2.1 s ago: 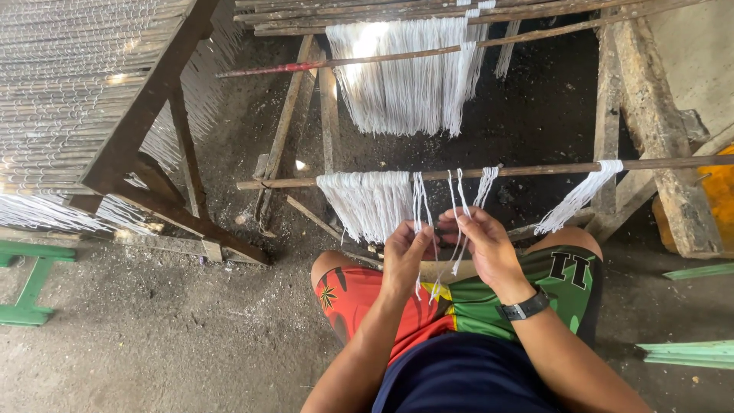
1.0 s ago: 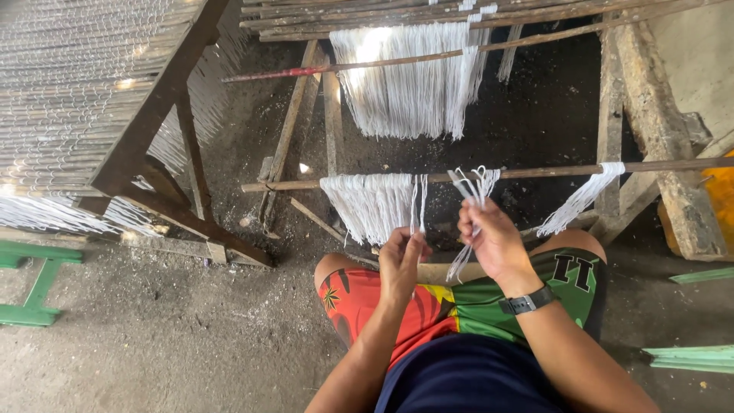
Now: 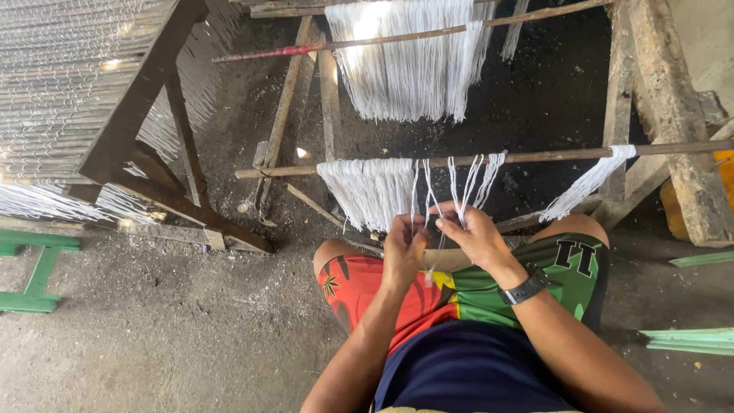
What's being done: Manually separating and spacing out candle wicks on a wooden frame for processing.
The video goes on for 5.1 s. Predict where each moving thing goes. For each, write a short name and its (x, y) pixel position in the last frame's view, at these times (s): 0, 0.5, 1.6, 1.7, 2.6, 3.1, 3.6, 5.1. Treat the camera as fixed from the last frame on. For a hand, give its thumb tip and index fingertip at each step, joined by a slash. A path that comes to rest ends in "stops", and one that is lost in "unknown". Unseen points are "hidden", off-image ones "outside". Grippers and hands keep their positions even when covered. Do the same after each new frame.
left hand: (426, 232)/(423, 221) (438, 243)/(434, 229) (428, 218)/(428, 223) (431, 216)/(427, 221) (417, 202)/(414, 204) (425, 204)/(425, 198) (428, 206)/(430, 206) (442, 215)/(439, 213)
right hand: (436, 227)/(433, 215) (437, 224)/(434, 218) (441, 224)/(443, 220) (442, 222)/(442, 220) (457, 200)/(456, 198) (452, 200)/(443, 190) (460, 202)/(462, 195) (461, 208)/(461, 198)

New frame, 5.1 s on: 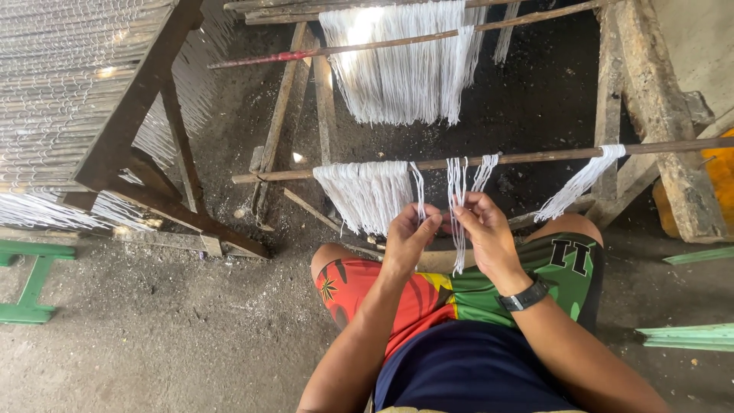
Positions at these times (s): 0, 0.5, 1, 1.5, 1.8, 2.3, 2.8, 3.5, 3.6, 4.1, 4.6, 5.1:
left hand: (439, 216)/(436, 215) (452, 221)/(448, 219) (448, 221)/(446, 222) (446, 235)/(443, 233) (448, 241)/(447, 238) (443, 249)/(441, 244) (440, 246)/(439, 244) (439, 235)/(436, 226) (442, 235)/(440, 226) (442, 227)/(440, 216) (451, 224)/(452, 222) (450, 214)/(446, 216)
right hand: (457, 209)/(457, 200) (454, 225)/(456, 212) (450, 227)/(453, 216) (454, 225)/(454, 215) (446, 229)/(447, 219) (443, 232)/(444, 228) (441, 238)/(443, 237) (443, 243)/(443, 240) (443, 244)/(445, 240) (436, 237)/(440, 238) (452, 232)/(448, 215) (458, 218)/(462, 210)

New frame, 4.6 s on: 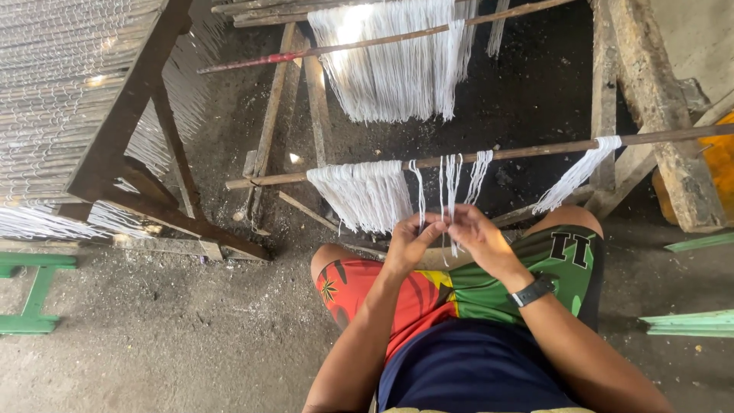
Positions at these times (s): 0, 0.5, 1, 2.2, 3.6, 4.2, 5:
left hand: (446, 221)/(447, 218) (445, 211)/(441, 213) (460, 213)/(455, 211) (453, 215)/(450, 211) (464, 220)/(462, 219) (468, 223)/(462, 222) (443, 220)/(445, 222)
right hand: (448, 229)/(444, 212) (454, 214)/(458, 206) (457, 220)/(458, 214) (471, 213)/(468, 203) (457, 228)/(463, 221) (464, 188)/(457, 178) (453, 207)/(448, 196)

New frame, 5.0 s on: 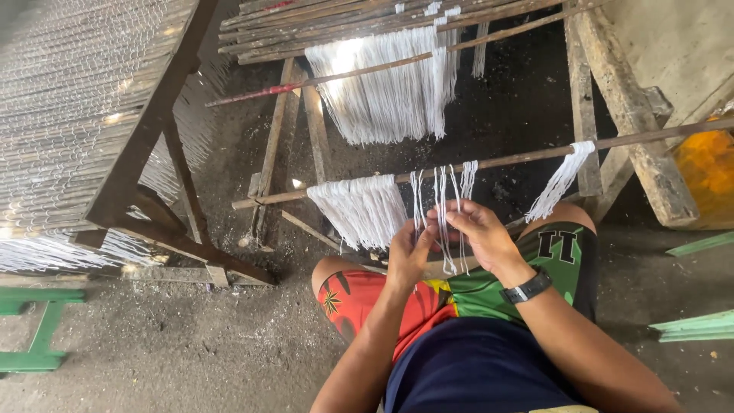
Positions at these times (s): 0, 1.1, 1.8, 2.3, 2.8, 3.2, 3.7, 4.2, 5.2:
right hand: (443, 213)/(438, 204) (446, 208)/(438, 199) (455, 220)/(456, 211) (453, 221)/(456, 212) (450, 224)/(453, 221) (458, 222)/(457, 223) (453, 230)/(461, 223) (447, 230)/(450, 220) (444, 233)/(434, 230)

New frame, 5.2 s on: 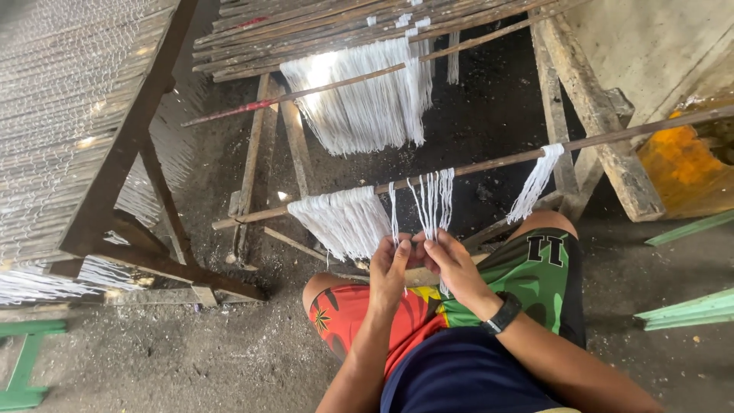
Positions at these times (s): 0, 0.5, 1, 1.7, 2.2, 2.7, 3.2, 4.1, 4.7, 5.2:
bunch of white candle wicks: (434, 212) (441, 193) (457, 200) (452, 192) stops
few white candle wicks: (395, 221) (392, 222) (391, 224) (404, 234) (403, 228) (408, 229) (435, 227) (406, 208) (420, 221) (431, 221)
left hand: (409, 240)/(414, 236) (403, 242)/(407, 238) (403, 243)/(406, 239) (404, 253)/(411, 253) (394, 256)/(396, 259) (406, 259)/(408, 255) (411, 259)/(414, 264) (377, 233)/(377, 214) (419, 248)/(418, 241) (385, 251)/(388, 253)
right hand: (425, 242)/(416, 239) (431, 204)/(453, 184) (457, 199)/(470, 191) (402, 238)/(398, 229) (412, 233)/(411, 228) (410, 234)/(400, 237) (438, 216)/(429, 213) (389, 214)/(394, 209) (408, 230)/(408, 228) (419, 232)/(420, 229)

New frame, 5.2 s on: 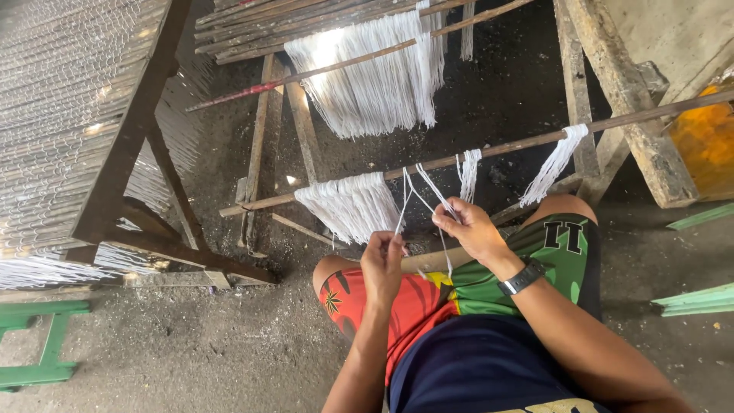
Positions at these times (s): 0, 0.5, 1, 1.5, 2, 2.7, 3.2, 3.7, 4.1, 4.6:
few white candle wicks: (445, 206) (428, 208) (435, 208) (452, 196) (448, 207) (428, 197) (413, 180) (424, 193) (427, 194) (436, 198)
small bunch of white candle wicks: hidden hidden hidden hidden hidden hidden (389, 197) (399, 217) (398, 211) (389, 209)
left hand: (396, 238)/(400, 241) (434, 248)/(434, 247) (406, 215)/(412, 215) (389, 204)/(398, 205) (422, 221)/(426, 215) (420, 219)/(427, 205) (391, 235)/(392, 223) (386, 219)/(385, 208) (405, 220)/(400, 216) (393, 219)/(391, 220)
right hand: (433, 219)/(433, 215) (423, 223)/(416, 222) (433, 210)/(424, 215) (446, 198)/(435, 203) (436, 211)/(433, 205) (418, 195)/(409, 192) (392, 202)/(396, 193) (407, 195)/(405, 195) (411, 200)/(405, 198) (423, 194)/(414, 191)

